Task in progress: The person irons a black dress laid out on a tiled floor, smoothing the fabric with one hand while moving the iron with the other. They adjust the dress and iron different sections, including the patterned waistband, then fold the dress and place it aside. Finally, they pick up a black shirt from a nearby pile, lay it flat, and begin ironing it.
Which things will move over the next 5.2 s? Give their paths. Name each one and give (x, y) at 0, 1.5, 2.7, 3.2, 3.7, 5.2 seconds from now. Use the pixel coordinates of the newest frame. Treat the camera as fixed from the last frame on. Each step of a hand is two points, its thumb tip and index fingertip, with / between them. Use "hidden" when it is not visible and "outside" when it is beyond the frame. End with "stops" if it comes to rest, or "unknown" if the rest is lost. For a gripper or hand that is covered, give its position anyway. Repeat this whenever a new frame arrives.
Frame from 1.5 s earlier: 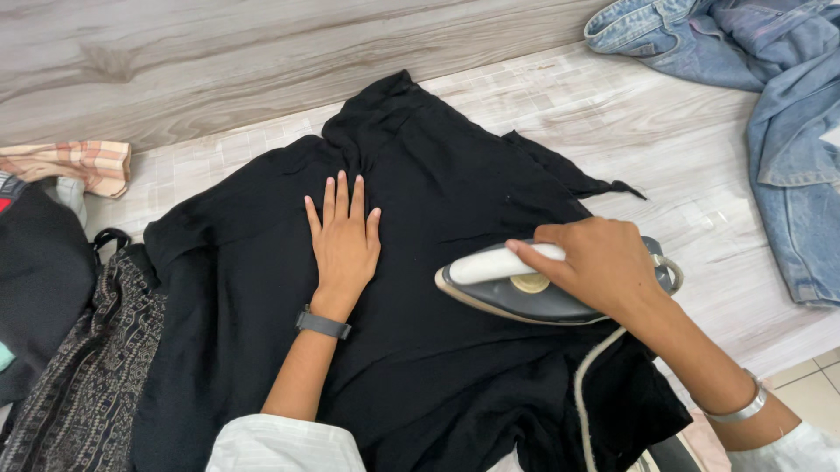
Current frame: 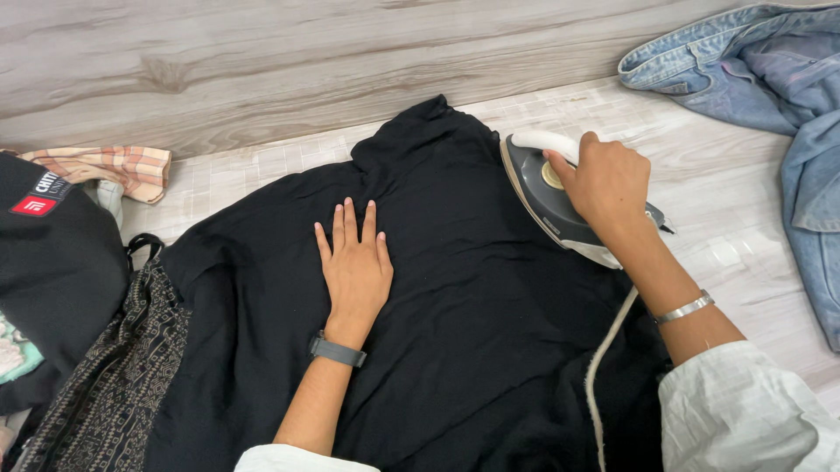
grey iron with white handle: (567, 199) (576, 251) (438, 248) (472, 190) (545, 210) (438, 199)
left hand: (381, 235)/(368, 202) (379, 244)/(368, 210) (360, 231)/(333, 198) (391, 252)/(371, 219) (392, 254)/(373, 221) (330, 168)/(305, 140)
right hand: (545, 155)/(590, 166) (547, 244)/(581, 217) (406, 222)/(450, 220) (441, 154)/(484, 158) (523, 168)/(570, 175) (408, 190)/(433, 173)

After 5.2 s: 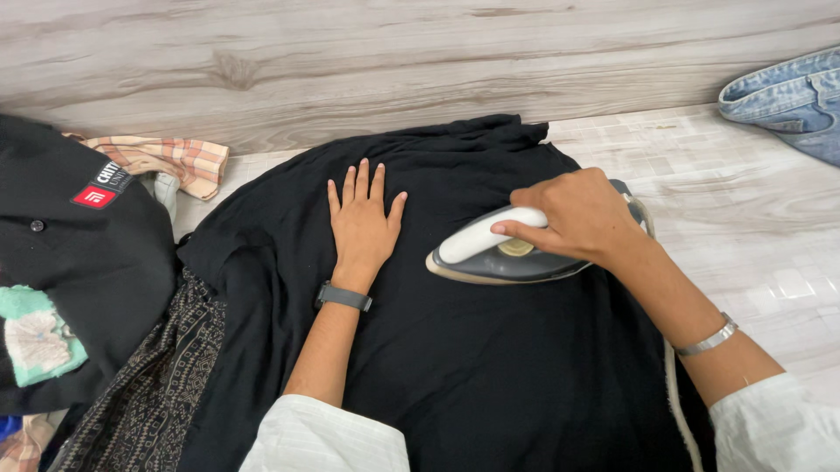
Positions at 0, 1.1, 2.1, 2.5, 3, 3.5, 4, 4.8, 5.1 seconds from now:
grey iron with white handle: (525, 243) (697, 332) (702, 376) (538, 373) (384, 407) (455, 457) (525, 381) (621, 374) (530, 306)
left hand: (403, 195)/(378, 165) (398, 235)/(373, 204) (511, 264)/(511, 228) (300, 327)/(288, 288) (291, 326)/(284, 288) (286, 321)/(278, 283) (295, 307)/(288, 271) (445, 302)/(448, 264) (406, 311)/(424, 274)
right hand: (494, 232)/(518, 213) (656, 291)/(671, 292) (644, 339)/(668, 327) (492, 334)/(518, 320) (343, 392)/(386, 360) outside/(452, 436) (500, 377)/(511, 346) (587, 326)/(615, 327) (508, 275)/(537, 270)

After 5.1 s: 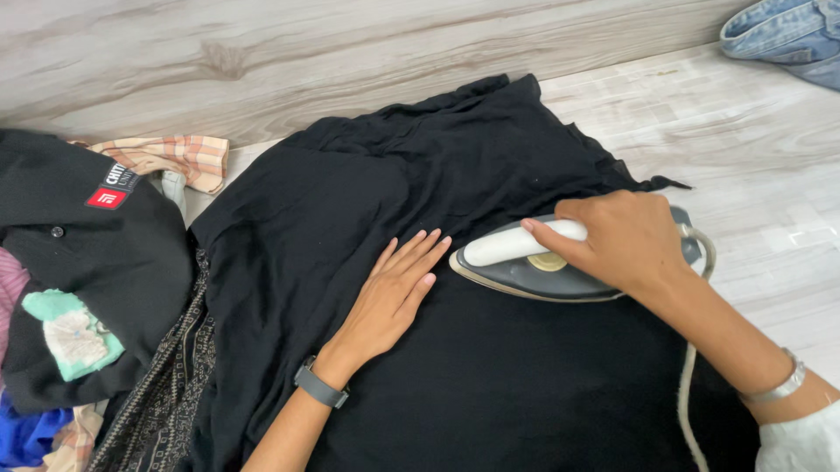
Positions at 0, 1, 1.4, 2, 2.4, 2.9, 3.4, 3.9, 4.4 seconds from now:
grey iron with white handle: (558, 258) (668, 298) (584, 378) (678, 409) (626, 315) (653, 368) (816, 251) outside outside
black dress with patterned bodice: (400, 275) (400, 275) (400, 275) (400, 275) (400, 275) (400, 275) (400, 275) (441, 317) (550, 355)
left hand: (433, 276)/(446, 239) (439, 250)/(430, 217) (517, 254)/(516, 221) (508, 263)/(497, 221) (497, 253)/(490, 218) (492, 254)/(481, 217) (504, 257)/(472, 206) (566, 262)/(543, 218) (497, 374)/(473, 302)
right hand: (531, 233)/(560, 226) (629, 269)/(653, 260) (541, 375)/(571, 350) (649, 427)/(656, 393) (587, 280)/(628, 286) (615, 366)/(628, 336) (802, 207)/(818, 206) (738, 204)/(764, 160) (618, 263)/(613, 201)

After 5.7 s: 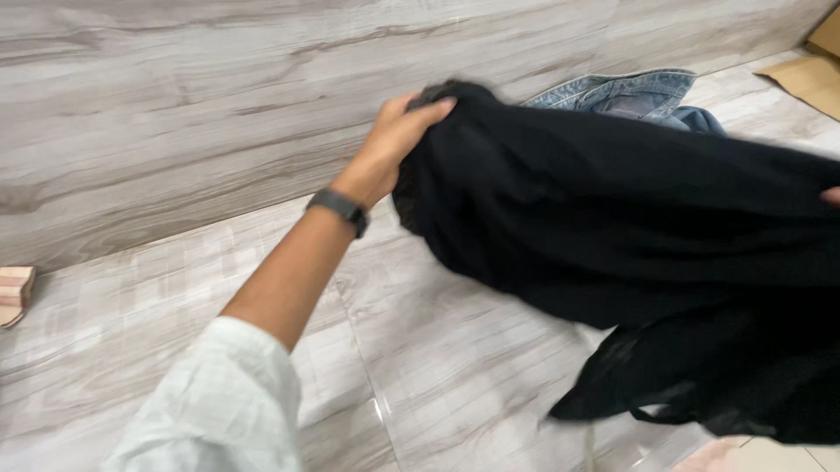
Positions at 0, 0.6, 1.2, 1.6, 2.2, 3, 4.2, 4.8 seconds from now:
black dress with patterned bodice: (617, 223) (472, 193) stops
mint green floral cloth: outside outside outside outside outside (243, 333) (304, 343) (315, 343)
left hand: (448, 107)/(453, 106) (459, 227)/(433, 180) (2, 442)/outside outside outside (217, 322)/(239, 311) (288, 347)/(267, 328) (303, 355)/(286, 341)

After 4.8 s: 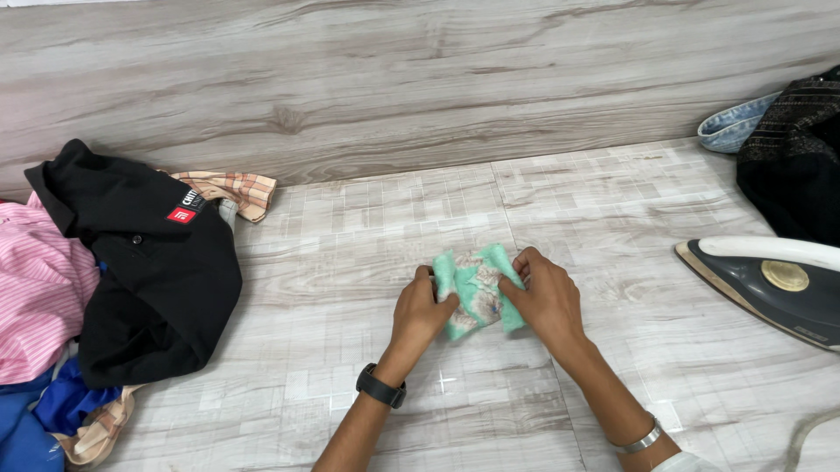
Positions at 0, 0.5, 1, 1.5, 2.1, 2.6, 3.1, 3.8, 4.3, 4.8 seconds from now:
mint green floral cloth: (476, 291) (463, 280) (477, 267) (534, 252) outside outside hidden hidden hidden hidden
black polo shirt with logo: (154, 265) (154, 265) (154, 265) (154, 265) (154, 265) (154, 265) (154, 265) (286, 265) (561, 275) (532, 346)
left hand: (456, 299)/(439, 282) (457, 276)/(462, 268) (468, 275)/(475, 265) (493, 277)/(505, 273) (676, 339)/(654, 293) (668, 364)/(652, 315) (437, 335)/(423, 293) (330, 225)/(321, 211) (509, 395)/(503, 305) (314, 303)/(327, 283)
right hand: (499, 285)/(514, 279) (471, 279)/(475, 267) (480, 278)/(489, 246) (556, 273)/(546, 235) outside outside (708, 265)/(699, 231) (413, 343)/(403, 257) (650, 216)/(656, 209) (680, 232)/(676, 222)

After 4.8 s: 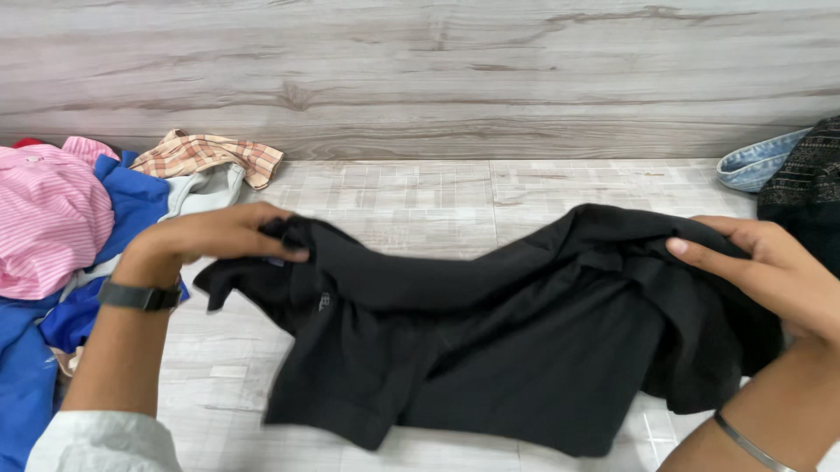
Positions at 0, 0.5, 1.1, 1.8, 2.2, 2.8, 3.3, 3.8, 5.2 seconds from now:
grey iron with white handle: (777, 316) (777, 316) (777, 316) (777, 316) (777, 316) (777, 316) (777, 316) (777, 316) (821, 345)
black polo shirt with logo: (499, 334) (503, 272) (502, 290) (494, 302) (553, 78) (490, 331) stops
left hand: (299, 259)/(316, 244) (407, 268)/(399, 240) (374, 266)/(351, 239) (380, 214)/(392, 192) (346, 70)/(369, 15) (409, 307)/(413, 276) (420, 261)/(412, 224) (380, 262)/(367, 227) (482, 331)/(474, 282)
right hand: (672, 246)/(674, 237) (603, 253)/(614, 231) (597, 248)/(589, 210) (665, 213)/(650, 195) (769, 156)/(764, 129) (652, 293)/(657, 263) (662, 280)/(687, 262) (526, 257)/(558, 226) (793, 324)/(838, 320)

